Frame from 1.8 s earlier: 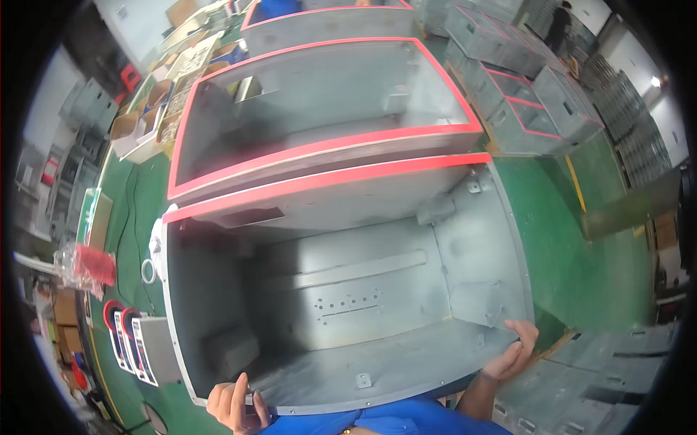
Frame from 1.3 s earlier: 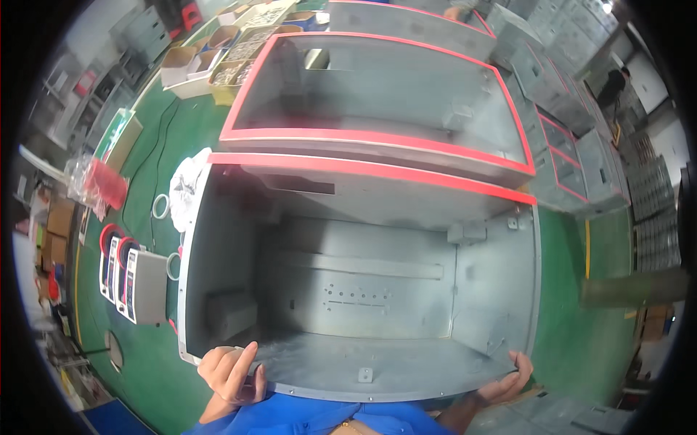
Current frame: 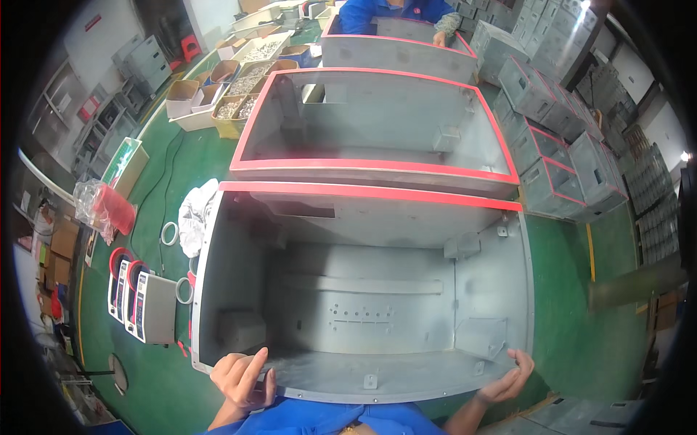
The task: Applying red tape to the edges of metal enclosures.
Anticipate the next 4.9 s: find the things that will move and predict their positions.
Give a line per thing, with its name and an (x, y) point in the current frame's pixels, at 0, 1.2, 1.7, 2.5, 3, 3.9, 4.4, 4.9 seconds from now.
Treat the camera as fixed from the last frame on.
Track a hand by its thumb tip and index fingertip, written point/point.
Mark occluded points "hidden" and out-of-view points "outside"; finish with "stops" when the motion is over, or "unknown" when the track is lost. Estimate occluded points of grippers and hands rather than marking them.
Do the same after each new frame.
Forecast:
long red tape strip: hidden hidden hidden hidden hidden (162, 366) (263, 401) (372, 425)
left hand: (268, 370)/(264, 350) (268, 367)/(262, 349) (267, 364)/(262, 349) (295, 405)/(296, 393) (155, 342)/(155, 339) (150, 358)/(151, 360) (262, 404)/(263, 402) (317, 427)/(319, 420)
right hand: (513, 370)/(519, 352) (513, 368)/(518, 350) (512, 364)/(515, 348) (381, 387)/(382, 382) (299, 373)/(299, 369) (279, 382)/(282, 376) (264, 407)/(262, 401) (436, 417)/(439, 417)

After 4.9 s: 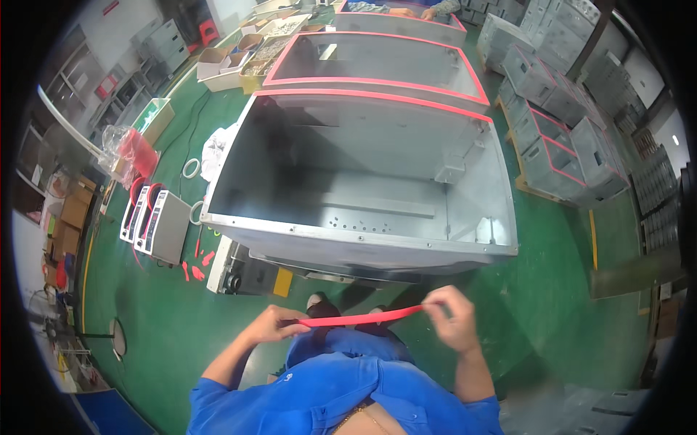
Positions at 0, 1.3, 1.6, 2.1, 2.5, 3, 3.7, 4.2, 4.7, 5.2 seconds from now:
long red tape strip: (362, 319) (364, 230) (368, 226) (366, 236) (381, 223) (390, 238) stops
left hand: (305, 328)/(309, 321) (203, 215)/(203, 213) (198, 210)/(197, 210) (193, 208)/(192, 207) stops
right hand: (428, 305)/(431, 303) (531, 239)/(531, 231) (531, 235)/(531, 233) (530, 233)/(529, 233) (526, 228)/(526, 228) (519, 242)/(519, 244) stops

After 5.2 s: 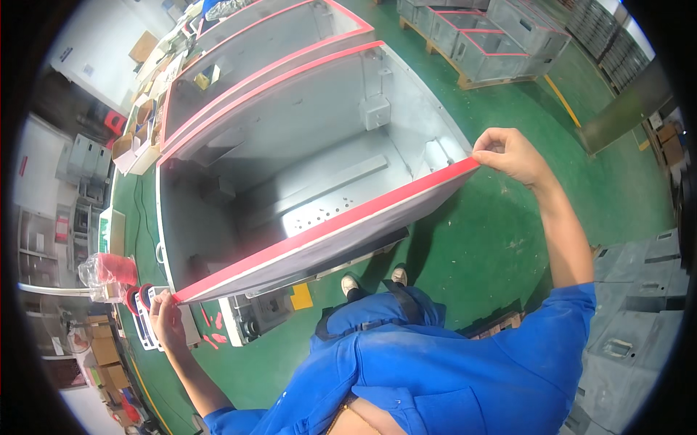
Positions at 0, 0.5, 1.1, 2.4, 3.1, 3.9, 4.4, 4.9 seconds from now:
long red tape strip: (332, 225) (330, 226) (315, 234) (308, 237) (292, 243) (270, 249) (273, 245) (274, 245)
left hand: (166, 295)/(165, 297) (166, 295)/(166, 298) (167, 294)/(167, 292) (174, 293)/(174, 292) (177, 293)/(175, 292) (180, 291)/(180, 293) stops
right hand: (476, 155)/(479, 157) (480, 153)/(477, 149) (478, 151)/(477, 149) (484, 147)/(480, 145) (382, 226)/(365, 196) (372, 225)/(353, 203) stops

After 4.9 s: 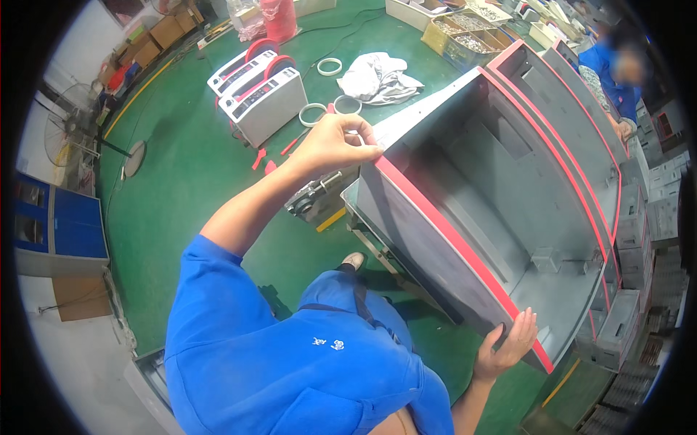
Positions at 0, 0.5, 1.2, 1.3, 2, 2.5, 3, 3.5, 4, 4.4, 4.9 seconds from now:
gray metal enclosure: (481, 215) (481, 215) (481, 215) (481, 215) (484, 228) (482, 246) (494, 245) (492, 238) (488, 242) (482, 237) (474, 247)
long red tape strip: (466, 252) (462, 254) (474, 289) (474, 289) (483, 302) (486, 327) (496, 334) (496, 334) (489, 330) (481, 326) (463, 325)
left hand: (379, 154)/(370, 149) (362, 145)/(366, 135) (375, 171)/(390, 158) (377, 179)/(391, 168) (401, 177)/(408, 157) (399, 257)/(409, 244) (399, 281)/(425, 275) (362, 291)/(400, 288) (369, 286)/(392, 286) (357, 281)/(376, 275) (355, 287)/(369, 268)
right hand: (506, 328)/(523, 313) (471, 294)/(492, 275) (390, 217)/(401, 188) (422, 251)/(434, 225) (552, 368)/(565, 359) (563, 364)/(570, 358) (472, 338)/(495, 331) (357, 281)/(378, 279) (479, 344)/(508, 331) (546, 370)/(570, 361) (558, 365)/(577, 362)

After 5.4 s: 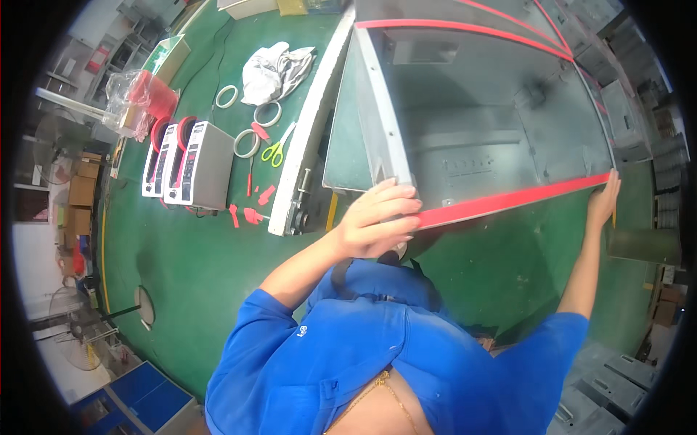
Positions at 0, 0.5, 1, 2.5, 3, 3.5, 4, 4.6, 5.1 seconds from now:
gray metal enclosure: (479, 130) (457, 128) (460, 123) stops
long red tape strip: (521, 197) (540, 205) (534, 199) stops
short red tape strip: hidden hidden hidden (284, 211) (387, 120) (393, 110) stops
left hand: (408, 236)/(413, 219) (284, 236)/(284, 220) (246, 237)/(248, 229) (250, 200)/(256, 193) (336, 38)/(335, 38) (353, 18)/(348, 20) (362, 15)/(359, 18) stops
right hand: (603, 189)/(613, 168) (471, 236)/(480, 200) (343, 237)/(336, 217) (331, 241)/(331, 232) (443, 227)/(445, 230) (443, 230)/(443, 233) (430, 228)/(432, 234) stops

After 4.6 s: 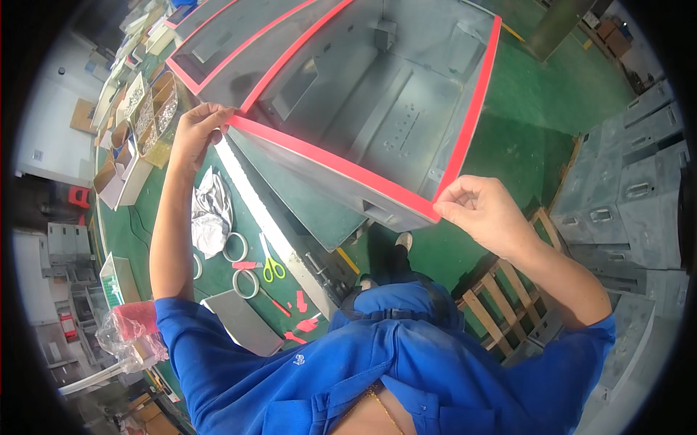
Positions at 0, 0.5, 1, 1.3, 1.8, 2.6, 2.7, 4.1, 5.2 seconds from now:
short red tape strip: (331, 161) (331, 161) (330, 161) (331, 157) (335, 156) (332, 160) (331, 160) (328, 148) (339, 145)
left hand: (228, 111)/(230, 114) (229, 112)/(229, 115) (231, 114)/(234, 115) (235, 114)/(237, 116) (234, 111)/(239, 112) (233, 110)/(234, 112) (233, 111)/(234, 112) (249, 109)/(246, 112) (251, 108)/(250, 109)
right hand: (437, 206)/(441, 208) (437, 207)/(441, 208) (439, 208)/(444, 209) (442, 210)/(446, 208) (445, 211)/(452, 200) (454, 221)/(451, 205) (454, 220)/(451, 205) (464, 220)/(449, 206) unknown

